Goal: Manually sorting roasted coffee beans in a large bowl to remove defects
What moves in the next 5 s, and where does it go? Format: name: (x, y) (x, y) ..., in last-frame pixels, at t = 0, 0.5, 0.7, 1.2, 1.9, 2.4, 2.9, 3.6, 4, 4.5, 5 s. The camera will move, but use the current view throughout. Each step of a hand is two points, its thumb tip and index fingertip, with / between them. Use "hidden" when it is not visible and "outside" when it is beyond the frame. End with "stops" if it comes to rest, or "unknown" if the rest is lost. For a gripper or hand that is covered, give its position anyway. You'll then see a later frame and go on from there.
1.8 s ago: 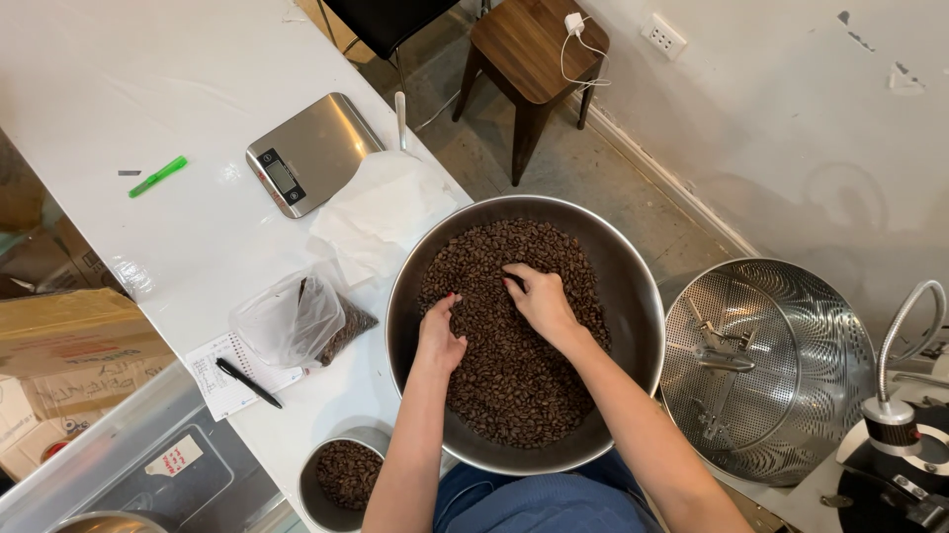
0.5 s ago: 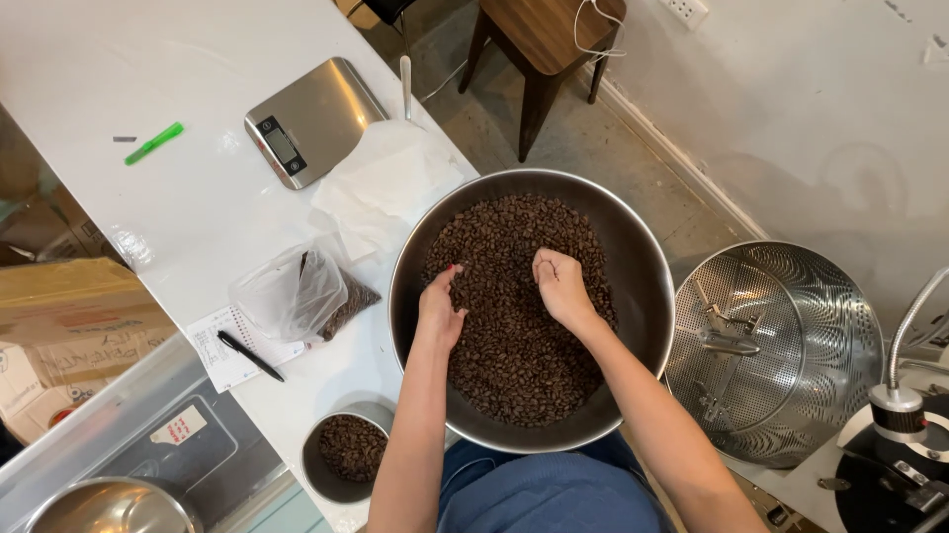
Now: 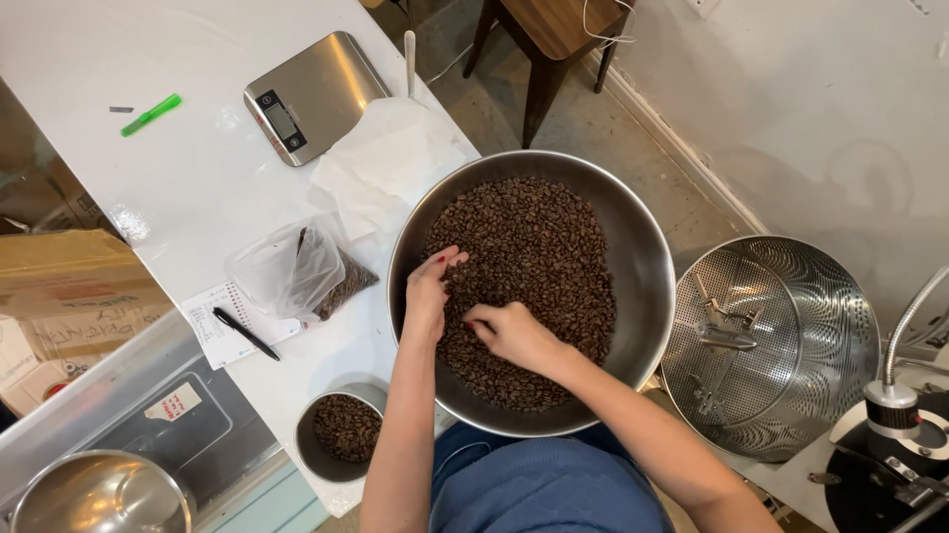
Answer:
large steel bowl of roasted coffee beans: (531, 293) (531, 293) (531, 293) (531, 293) (536, 295) (531, 295) (523, 293) (532, 359) (544, 373) (559, 346) (554, 468)
left hand: (442, 262)/(456, 247) (442, 264)/(459, 246) (443, 262)/(455, 245) (451, 270)/(457, 250) (413, 274)/(384, 240) (394, 280)/(384, 255) (422, 370)/(408, 322) (466, 477)/(447, 433) (455, 496)/(424, 437) (453, 512)/(404, 460) outside
right hand: (476, 324)/(464, 321) (475, 326)/(461, 316) (467, 328)/(462, 325) (533, 308)/(527, 307) (502, 342)/(493, 320) (570, 342)/(568, 326) (632, 275)/(635, 265) (641, 293)/(651, 313) (649, 303)/(657, 313) (667, 310)/(676, 318) (660, 408)/(666, 419)

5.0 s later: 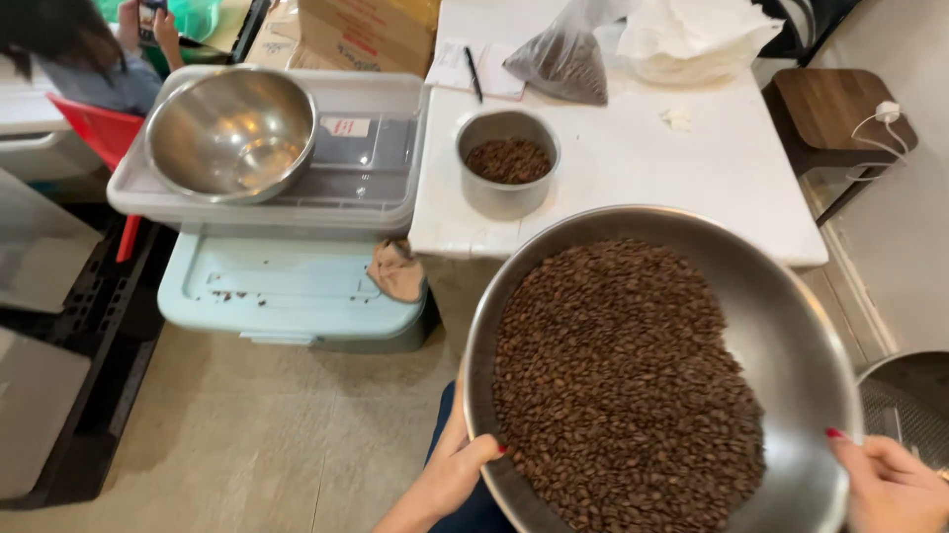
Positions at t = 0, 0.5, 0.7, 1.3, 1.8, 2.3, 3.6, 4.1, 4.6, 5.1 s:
large steel bowl of roasted coffee beans: (661, 385) (526, 415) (522, 410) (519, 406) stops
left hand: (499, 430)/(481, 348) (424, 480)/(404, 415) (425, 471)/(409, 416) (421, 465)/(412, 425) (469, 428)/(433, 398) (476, 384)/(468, 381) (494, 393)/(488, 371) (472, 387)/(444, 390) (449, 394)/(461, 391) (451, 393)/(463, 394)
right hand: (835, 431)/(841, 449) (653, 408)/(666, 435) (643, 408)/(660, 435) (482, 86)/(484, 125) (539, 378)/(538, 365) (541, 373)/(568, 380) (511, 401)/(499, 378) (505, 430)/(535, 382) (518, 440)/(508, 417) (522, 351)/(525, 343)

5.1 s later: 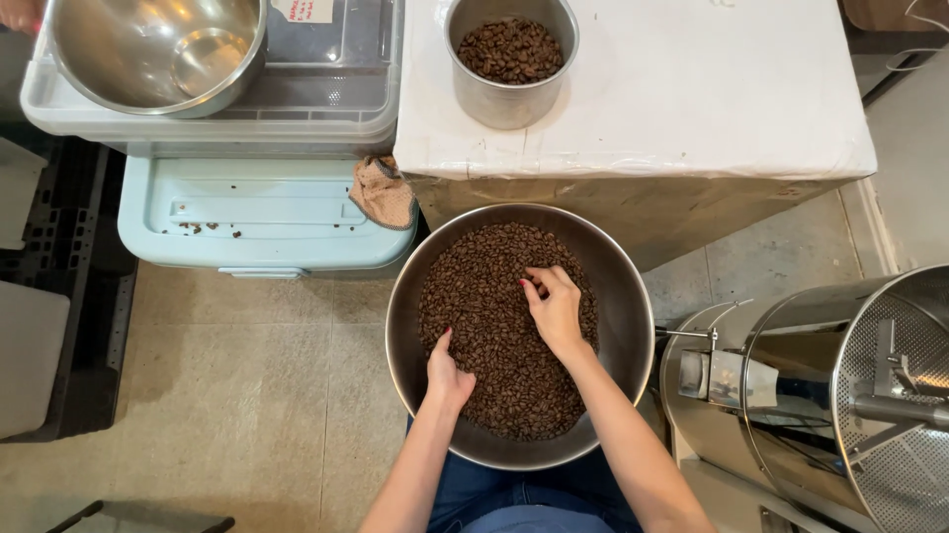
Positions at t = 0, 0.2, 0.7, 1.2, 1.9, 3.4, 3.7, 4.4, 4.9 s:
left hand: (451, 325)/(463, 325) (452, 327)/(465, 326) (453, 325)/(466, 324) (459, 323)/(469, 326) (464, 311)/(482, 315) (462, 318)/(482, 320) (464, 319)/(480, 320) (456, 326)/(465, 327) (458, 324)/(466, 326)
right hand: (525, 281)/(528, 272) (526, 278)/(525, 274) (527, 261)/(520, 264) (546, 99)/(531, 75) (529, 326)/(530, 305) (553, 335)/(533, 330) (526, 374)/(507, 365) (553, 349)/(542, 343) (497, 390)/(486, 385)

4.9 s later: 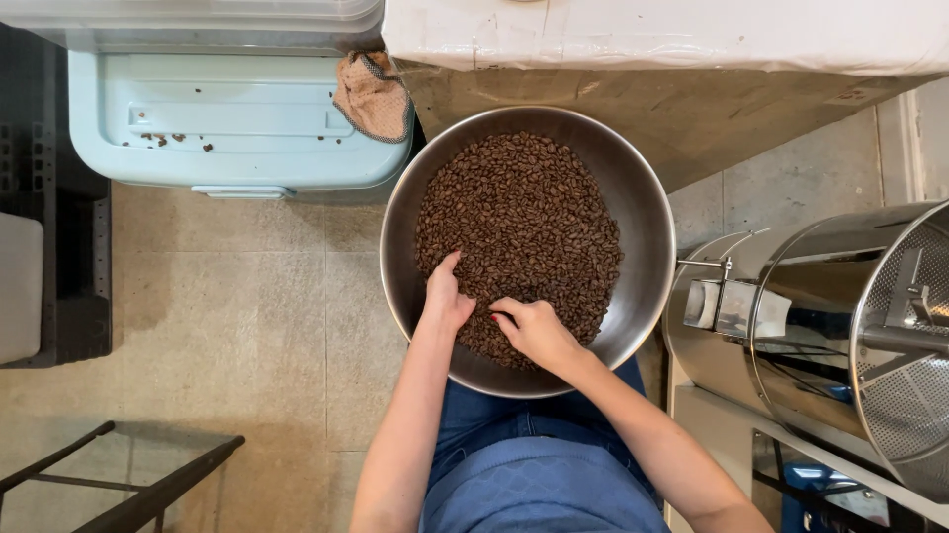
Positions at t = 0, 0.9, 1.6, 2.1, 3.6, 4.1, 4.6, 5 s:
right hand: (502, 316)/(490, 311) (492, 314)/(489, 312) (546, 284)/(535, 288) (553, 297)/(541, 300) (509, 308)/(503, 309) (574, 272)/(559, 277) (544, 280)/(540, 267) (544, 276)/(539, 272)

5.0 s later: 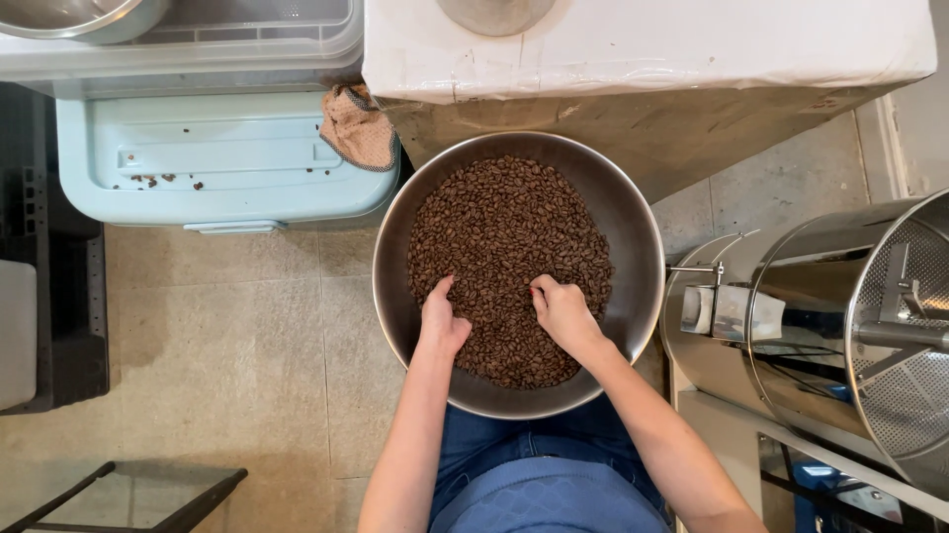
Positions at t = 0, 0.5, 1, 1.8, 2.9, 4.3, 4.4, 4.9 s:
left hand: (452, 273)/(463, 275) (451, 273)/(459, 276) (451, 273)/(461, 274) (451, 273)/(463, 272) (460, 271)/(474, 264) (453, 244)/(447, 259) (449, 252)/(459, 260) (448, 264)/(469, 257)
right hand: (537, 293)/(532, 289) (549, 281)/(541, 278) (568, 267)/(562, 255) (572, 275)/(557, 282) (544, 207)/(544, 219) (503, 286)/(543, 258) (499, 285)/(535, 254) (508, 302)/(500, 280)

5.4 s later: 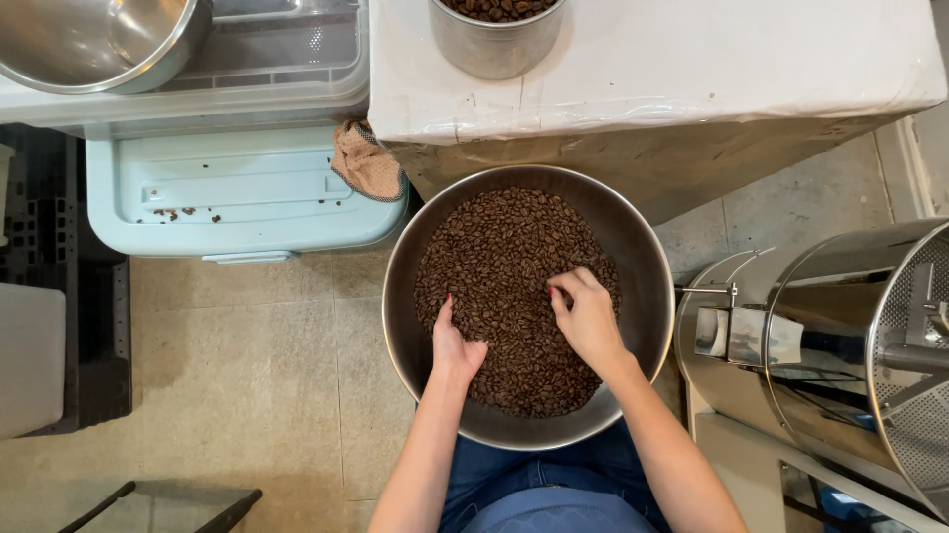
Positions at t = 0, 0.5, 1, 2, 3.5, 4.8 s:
right hand: (556, 289)/(549, 285) (537, 268)/(537, 258) (539, 265)/(536, 260) (556, 259)/(543, 251) (537, 294)/(526, 306) (494, 286)/(487, 285)

